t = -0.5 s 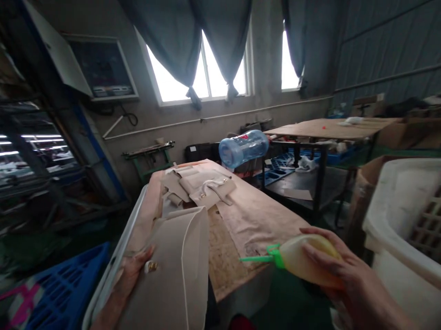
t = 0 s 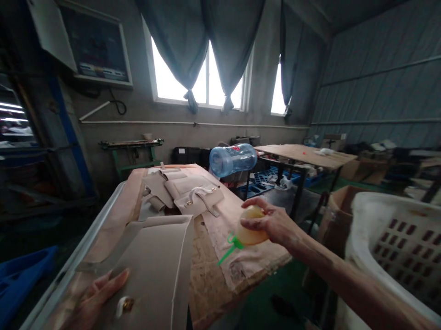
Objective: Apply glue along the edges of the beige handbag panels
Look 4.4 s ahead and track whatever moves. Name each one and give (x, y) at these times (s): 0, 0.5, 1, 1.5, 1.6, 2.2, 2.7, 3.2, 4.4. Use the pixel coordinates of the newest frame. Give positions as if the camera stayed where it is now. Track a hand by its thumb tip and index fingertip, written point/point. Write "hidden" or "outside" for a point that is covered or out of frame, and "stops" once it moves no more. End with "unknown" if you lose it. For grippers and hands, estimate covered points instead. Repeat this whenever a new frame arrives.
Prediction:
glue squeeze bottle with green nozzle: (252, 227) (240, 213) (232, 227) (227, 224) (227, 224) (230, 242) (226, 233) (230, 250) (238, 283)
beige handbag panel with gold clasp: (152, 273) (152, 272) (152, 271) (151, 269) (151, 269) (152, 273) (152, 272) (149, 280) (143, 299)
right hand: (241, 218)/(244, 209) (230, 202)/(234, 195) (226, 220)/(232, 213) (222, 221)/(227, 211) (222, 222)/(226, 212) (225, 238)/(227, 228) (221, 228)/(225, 220) (226, 244)/(231, 237) (230, 274)/(237, 261)

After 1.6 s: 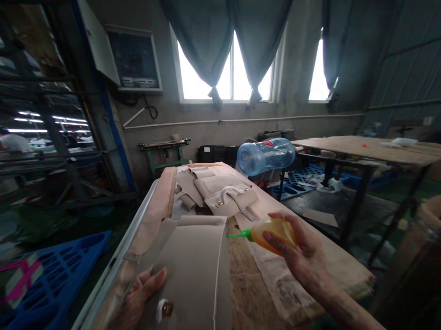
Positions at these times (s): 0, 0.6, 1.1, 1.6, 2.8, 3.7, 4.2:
glue squeeze bottle with green nozzle: (274, 235) (282, 260) (274, 245) (282, 269) (302, 320) outside outside
beige handbag panel with gold clasp: (188, 274) (189, 278) (189, 277) (186, 287) (181, 306) (180, 315) (177, 322)
right hand: (267, 232)/(271, 219) (274, 253)/(275, 240) (267, 239)/(270, 228) (277, 262)/(281, 252) (289, 305)/(294, 287) outside/(309, 322) outside

